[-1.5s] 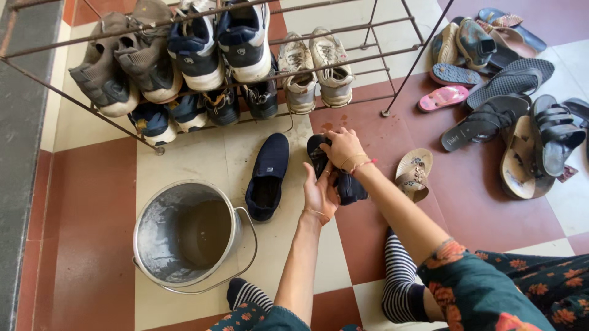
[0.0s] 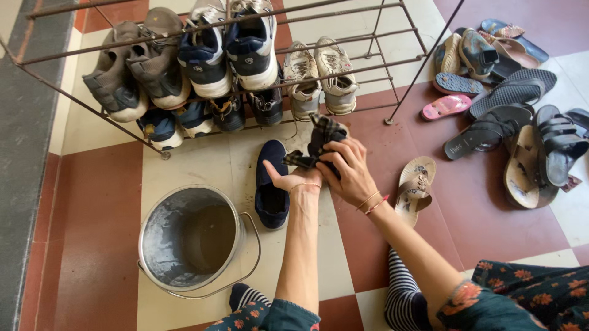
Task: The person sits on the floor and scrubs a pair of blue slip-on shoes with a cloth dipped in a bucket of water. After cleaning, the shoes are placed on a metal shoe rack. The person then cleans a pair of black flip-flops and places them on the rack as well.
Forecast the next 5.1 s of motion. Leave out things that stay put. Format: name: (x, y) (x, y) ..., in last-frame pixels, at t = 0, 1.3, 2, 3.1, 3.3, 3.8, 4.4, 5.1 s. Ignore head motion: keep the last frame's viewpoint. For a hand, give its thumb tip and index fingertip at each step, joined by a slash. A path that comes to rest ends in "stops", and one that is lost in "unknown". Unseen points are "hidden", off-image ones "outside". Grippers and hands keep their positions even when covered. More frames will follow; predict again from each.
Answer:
dark checkered cloth: (320, 143) (298, 173) (296, 176) (315, 177) (333, 174) (332, 175) (304, 171) (324, 172)
navy slip-on shoe: (322, 156) (317, 175) (314, 173) (301, 176) (300, 176) (301, 177) (302, 176) (302, 181)
left hand: (267, 162)/(297, 145) (283, 175)/(294, 166) (277, 182)/(285, 171) (271, 186)/(270, 178) (272, 186)/(271, 178) (278, 185)/(274, 179) (279, 186)/(276, 177) (276, 184)/(276, 174)
right hand: (320, 165)/(324, 156) (294, 171)/(301, 162) (301, 169)/(307, 164) (318, 181)/(321, 174) (329, 173)/(335, 165) (325, 177)/(332, 168) (311, 178)/(305, 170) (325, 172)/(321, 166)

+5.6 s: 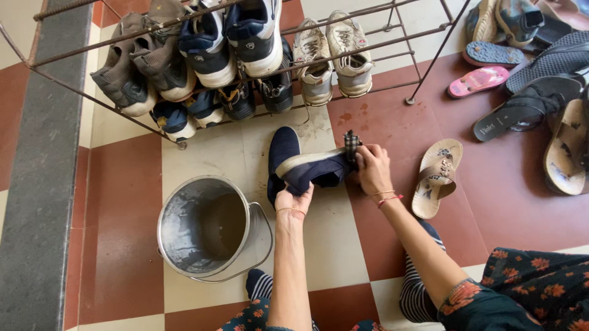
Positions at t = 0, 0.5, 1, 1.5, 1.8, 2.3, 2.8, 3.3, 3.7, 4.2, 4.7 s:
dark checkered cloth: (352, 149) (364, 168) (363, 141) (334, 155) (337, 149) (353, 184) (341, 174) (318, 136) (322, 130) (337, 160) (277, 135)
navy slip-on shoe: (316, 169) (322, 165) (333, 159) (327, 159) (330, 165) (328, 161) (327, 159) (332, 157) (334, 158) (331, 162) (331, 167)
navy slip-on shoe: (283, 156) (283, 156) (283, 156) (283, 156) (283, 156) (283, 156) (283, 156) (283, 156) (283, 156) (283, 156) (274, 176)
left hand: (289, 174)/(288, 166) (293, 172)/(295, 163) (352, 205)/(340, 178) (351, 203)/(308, 170) (352, 204)/(310, 171) (352, 205)/(310, 171) (353, 205)/(312, 172) (352, 204)/(324, 171) (352, 204)/(329, 175) (357, 204)/(329, 171) (311, 192)/(268, 186)
right hand: (357, 152)/(354, 145) (372, 153)/(373, 145) (374, 128)/(379, 106) (332, 183)/(333, 173) (330, 143)/(329, 133) (342, 177)/(338, 171) (338, 174)/(343, 163) (317, 154)/(314, 146) (323, 128)/(323, 122) (339, 163)/(336, 156) (273, 159)/(272, 143)

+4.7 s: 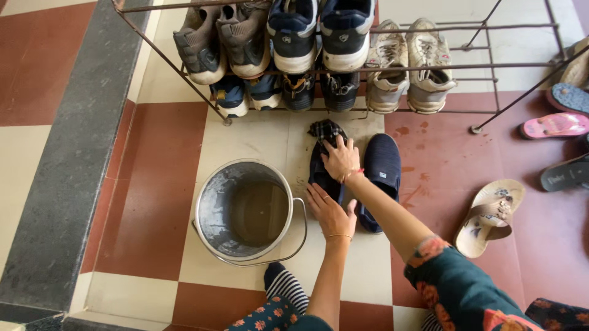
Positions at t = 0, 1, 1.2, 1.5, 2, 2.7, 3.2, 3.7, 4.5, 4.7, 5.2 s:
dark checkered cloth: (327, 133) (331, 177) (316, 169) (254, 193) (259, 204) stops
navy slip-on shoe: (380, 179) (380, 179) (380, 179) (380, 179) (380, 179) (405, 194) (428, 181) (464, 226) stops
navy slip-on shoe: (324, 175) (327, 166) (326, 175) (326, 175) (326, 175) (364, 190) (395, 181) (425, 185) outside outside (418, 7)
left hand: (355, 200)/(313, 184) (342, 203)/(310, 177) (346, 202)/(314, 182) (267, 210)/(239, 200) (338, 204)/(332, 184) (361, 204)/(357, 194) (390, 212)/(381, 206) (400, 229)/(401, 210) (400, 73)/(402, 35) (397, 71)/(398, 35) (404, 125)/(404, 81)
right hand: (321, 156)/(323, 141) (331, 187)/(331, 176) (317, 177)/(325, 154) (270, 217)/(267, 184) (364, 227)/(383, 195) (387, 231)/(402, 204) (407, 219)/(415, 208) (418, 237)/(412, 200) (404, 68)/(415, 43) (401, 64)/(409, 42) (410, 109)/(426, 80)

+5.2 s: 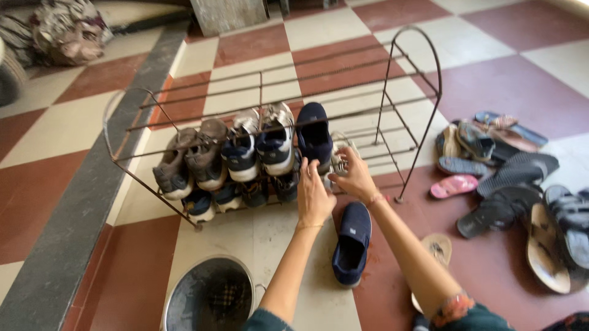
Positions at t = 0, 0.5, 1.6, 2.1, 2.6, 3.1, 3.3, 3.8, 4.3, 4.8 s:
navy slip-on shoe: (352, 243) (357, 215) (338, 108) (342, 99) stops
black textured flip-flop: (518, 173) (518, 173) (518, 173) (518, 173) (518, 173) (518, 173) (518, 173) (518, 173) (504, 148) (546, 144)
black multi-strap sandal: (570, 225) (570, 225) (570, 225) (570, 225) (570, 225) (579, 181) (572, 182) (535, 204) (524, 212) (524, 212)
left hand: (328, 189)/(317, 158) (342, 266)/(345, 239) (334, 153)/(336, 123) (358, 170)/(363, 136) (455, 211)/(468, 181) (487, 214)/(499, 188) (490, 215)/(502, 190) (506, 217)/(503, 192) (491, 197)/(489, 174) (495, 180)/(485, 160)
right hand: (330, 177)/(335, 155) (340, 263)/(352, 246) (336, 142)/(342, 131) (372, 166)/(370, 159) (508, 197)/(507, 192) (551, 202)/(559, 175) (550, 203)/(552, 177) (514, 230)/(513, 210) (502, 172)/(504, 166) (510, 153)/(516, 152)

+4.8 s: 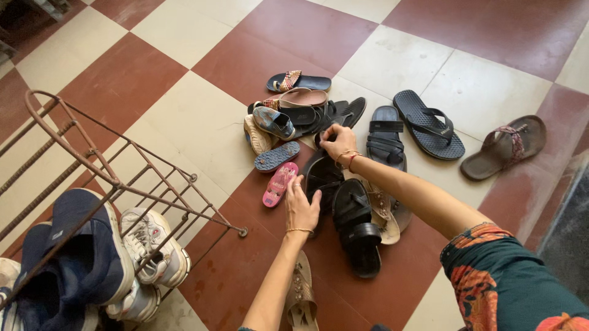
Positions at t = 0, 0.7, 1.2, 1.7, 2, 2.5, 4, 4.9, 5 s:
black textured flip-flop: (339, 121) (263, 308) outside outside outside outside outside outside outside
black textured flip-flop: (428, 124) (428, 124) (428, 124) (428, 124) (428, 124) (411, 129) (301, 260) (255, 294) (257, 297)
left hand: (319, 190)/(301, 174) (284, 313)/(242, 290) (297, 315)/(259, 294) (372, 274)/(358, 241) (393, 212)/(382, 175) (386, 199)/(379, 162) outside/(253, 306) outside outside
right hand: (322, 142)/(326, 137) (288, 306)/(278, 284) (316, 325)/(305, 310) (400, 243)/(399, 223) (412, 175)/(416, 144) (407, 165)/(415, 126) (317, 229)/(314, 232) (261, 303)/(252, 272) (249, 326)/(250, 294)

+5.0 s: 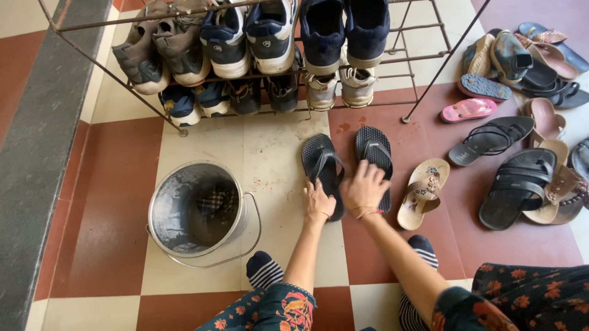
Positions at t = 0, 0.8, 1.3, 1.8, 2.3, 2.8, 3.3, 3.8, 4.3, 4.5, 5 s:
black textured flip-flop: (323, 173) (322, 173) (319, 160) (324, 176) (319, 156) (321, 173) (306, 162) stops
black textured flip-flop: (374, 165) (374, 165) (374, 165) (374, 165) (374, 165) (374, 165) (374, 165) (373, 147) (355, 153) (358, 147) (353, 159)
left hand: (331, 194)/(316, 177) (292, 176)/(279, 162) (286, 177)/(273, 164) (285, 176)/(273, 163) (285, 178)/(271, 164) (286, 176)/(273, 162) (302, 176)/(292, 161) (324, 178)/(321, 166) (322, 178)/(320, 166) stops
right hand: (348, 182)/(366, 163) (323, 205)/(327, 180) (347, 172)/(322, 176) (344, 179)/(324, 183) (321, 192)/(324, 183) (318, 205)/(325, 178) (319, 190)/(328, 169) (358, 185)/(379, 163) (349, 193)/(360, 169) (352, 176)/(356, 161) (377, 180)/(348, 176)

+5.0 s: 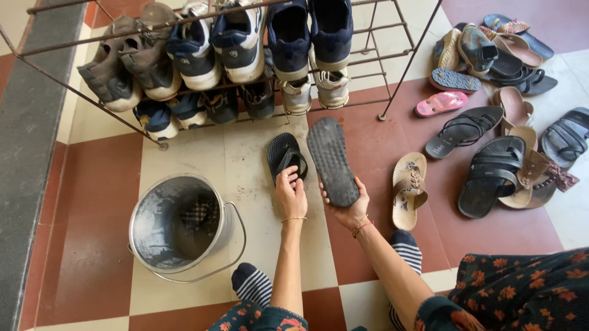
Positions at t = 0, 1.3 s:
dark checkered cloth: (197, 214) (212, 222)
left hand: (299, 182)/(296, 170) (186, 247)/(180, 214)
right hand: (357, 180)/(329, 179) (223, 233)/(200, 203)

